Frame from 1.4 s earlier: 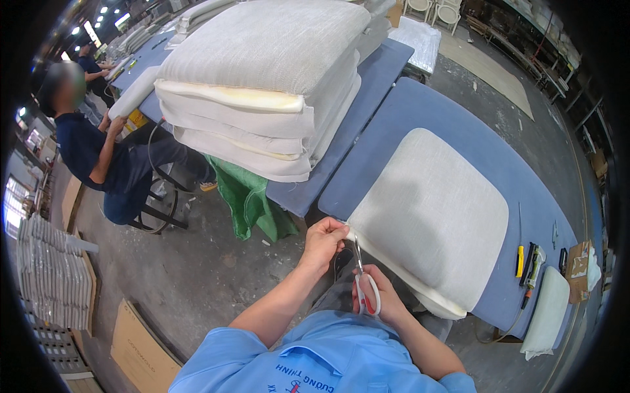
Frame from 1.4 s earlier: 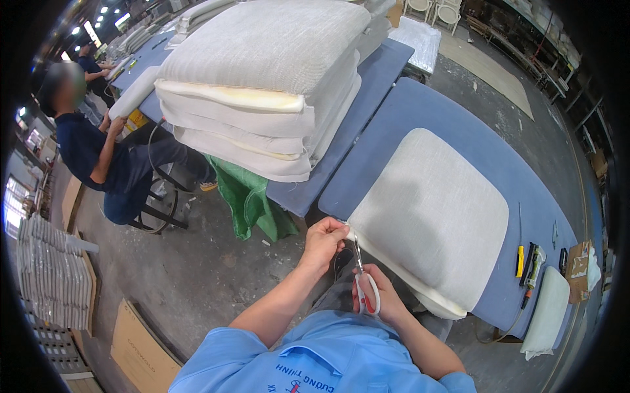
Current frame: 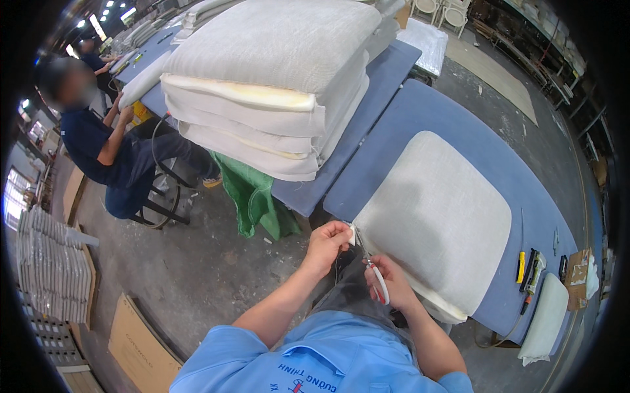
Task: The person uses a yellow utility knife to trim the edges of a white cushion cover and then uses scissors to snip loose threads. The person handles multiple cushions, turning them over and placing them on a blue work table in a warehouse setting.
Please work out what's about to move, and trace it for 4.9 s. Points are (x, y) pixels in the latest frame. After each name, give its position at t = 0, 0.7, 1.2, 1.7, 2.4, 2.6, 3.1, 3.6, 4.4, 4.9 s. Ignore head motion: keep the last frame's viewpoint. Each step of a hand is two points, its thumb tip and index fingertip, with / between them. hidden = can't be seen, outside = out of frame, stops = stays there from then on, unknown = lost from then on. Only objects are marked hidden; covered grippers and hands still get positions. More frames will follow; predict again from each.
red and white scissors: (372, 267) (380, 264) (373, 272) (438, 308) (510, 291) (496, 295) (413, 322) (373, 315) (365, 306) (364, 300)
white seat cushion: (437, 222) (439, 219) (441, 225) (441, 225) (453, 227) (450, 225) (451, 228) stops
left hand: (350, 230)/(350, 231) (352, 237)/(351, 238) (335, 254)/(333, 255) (316, 223)/(322, 207) (370, 245)/(369, 241) (366, 259)/(366, 256) (363, 271)/(360, 274) stops
right hand: (367, 269)/(364, 265) (373, 269)/(376, 264) (363, 283)/(366, 268) (434, 305)/(447, 291) (499, 282)/(507, 280) (494, 290)/(503, 287) (428, 319)/(397, 319) (381, 305)/(356, 319) (361, 303)/(347, 309) (359, 298)/(349, 303)

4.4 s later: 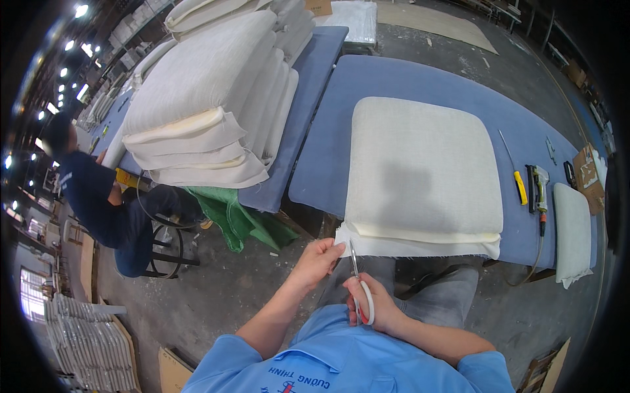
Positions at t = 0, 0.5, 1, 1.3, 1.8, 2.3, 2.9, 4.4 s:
red and white scissors: (359, 279) (356, 274) (356, 263) (355, 260) (352, 253) (356, 252) (505, 252) (466, 260)
white fabric scrap: hidden hidden (342, 241) (341, 242) (340, 241) (339, 245) (318, 231) (433, 262)
left hand: (343, 245)/(343, 255) (342, 245)/(344, 254) (342, 246)/(342, 255) (340, 246)/(341, 256) (340, 246)/(342, 256) (337, 252)/(339, 260) (316, 231)/(326, 223) (445, 239)/(451, 251)
right hand: (351, 277)/(344, 288) (348, 273)/(344, 281) (347, 262)/(346, 273) (347, 258)/(346, 269) (347, 249)/(343, 262) (347, 252)/(344, 260) (493, 243)/(502, 234) (459, 259)/(465, 254)

